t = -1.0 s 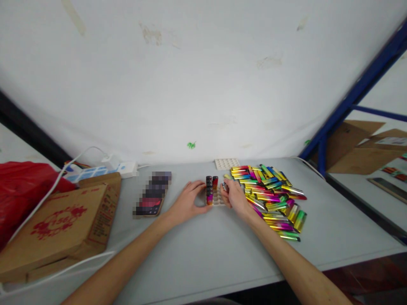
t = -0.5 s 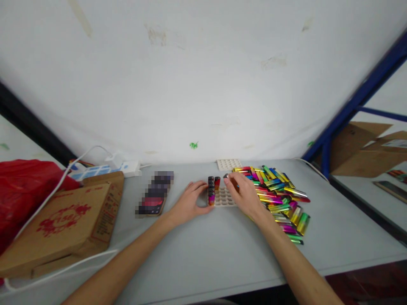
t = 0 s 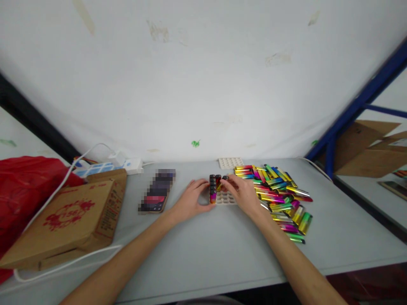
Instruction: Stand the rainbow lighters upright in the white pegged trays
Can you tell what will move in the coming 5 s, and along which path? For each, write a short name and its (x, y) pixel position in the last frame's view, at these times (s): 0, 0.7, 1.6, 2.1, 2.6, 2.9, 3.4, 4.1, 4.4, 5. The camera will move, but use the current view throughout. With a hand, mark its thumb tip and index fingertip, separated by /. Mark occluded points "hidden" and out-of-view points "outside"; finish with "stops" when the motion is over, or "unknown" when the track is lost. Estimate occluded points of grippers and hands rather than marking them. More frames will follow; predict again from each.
green-gold lighter: hidden hidden hidden (241, 180) (228, 184) (229, 187) (229, 183) (217, 188) stops
right hand: (221, 180)/(225, 188) (241, 175)/(239, 175) (249, 169)/(246, 173) (238, 166)/(237, 181) (216, 178)/(226, 195) (217, 180)/(227, 196) (220, 180)/(223, 188) (215, 191)/(217, 190) (228, 178)/(228, 181) (243, 180)/(239, 179)

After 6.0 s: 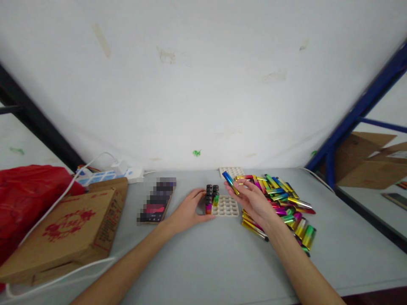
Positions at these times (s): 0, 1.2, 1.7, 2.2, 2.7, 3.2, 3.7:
blue-gold lighter: (230, 182) (232, 197) (224, 198) (218, 203) stops
right hand: (234, 183)/(235, 182) (230, 179)/(229, 203) (218, 197)/(224, 203) (216, 202)/(221, 206) (216, 204)/(220, 205) (240, 184)/(236, 185) (244, 188)/(240, 185)

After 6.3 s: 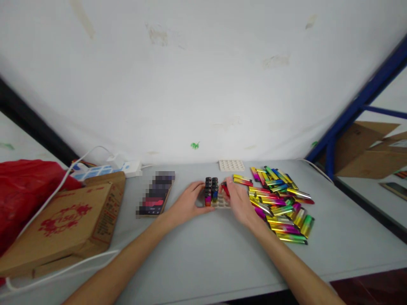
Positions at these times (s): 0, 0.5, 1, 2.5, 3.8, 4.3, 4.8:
red-gold lighter: (222, 195) (219, 198) (215, 199) (210, 203) stops
red-gold lighter: (243, 180) (243, 180) (243, 180) (242, 177) (231, 188) (229, 192) (227, 183)

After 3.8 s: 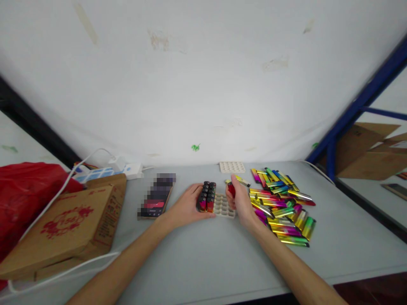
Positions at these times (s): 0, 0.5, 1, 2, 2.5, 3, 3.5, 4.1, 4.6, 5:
red-gold lighter: (231, 190) (230, 193) (227, 185) (218, 190) stops
blue-gold lighter: hidden hidden hidden (234, 186) (239, 182) (240, 180) (236, 187) (231, 190) (230, 187) (228, 189)
right hand: (228, 172)/(231, 195) (227, 179)/(229, 196) (226, 177)/(221, 185) (234, 184)/(233, 185) (241, 187)/(240, 184) (239, 171)/(239, 173) (231, 171)/(235, 194) (228, 177)/(234, 198) (229, 178)/(221, 188) (223, 184)/(224, 186)

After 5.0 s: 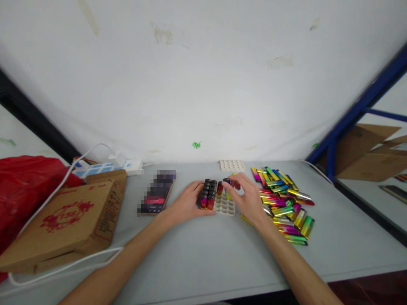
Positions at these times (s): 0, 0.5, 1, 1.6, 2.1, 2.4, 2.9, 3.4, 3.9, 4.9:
blue-gold lighter: (229, 186) (220, 192) stops
magenta-gold lighter: hidden hidden hidden (252, 181) (247, 180) (241, 171) (237, 180) (232, 191) (232, 191) (222, 195)
right hand: (224, 181)/(225, 184) (218, 189)/(224, 194) (234, 177)/(238, 188) (250, 181)/(247, 181) (251, 180)/(249, 180) (244, 169)/(241, 169) (228, 175)/(233, 189) (222, 185)/(230, 198) (221, 187)/(229, 198) (219, 191)/(229, 200)

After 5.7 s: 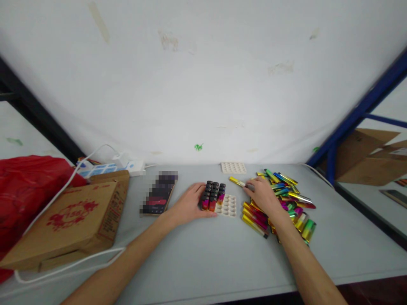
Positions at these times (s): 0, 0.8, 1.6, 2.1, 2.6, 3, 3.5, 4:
silver-gold lighter: (238, 182) (248, 183) (243, 178) (243, 180) (237, 187) (236, 190) (234, 184) (225, 193)
left hand: (217, 218)/(212, 190) (218, 213)/(212, 190) (216, 209)/(206, 186) stops
right hand: (245, 186)/(244, 185) (245, 170)/(244, 170) (237, 175)/(234, 175) (236, 174)/(233, 180) (235, 173)/(239, 194) (232, 180)/(238, 197) (230, 182)/(227, 190) (222, 191)/(223, 197)

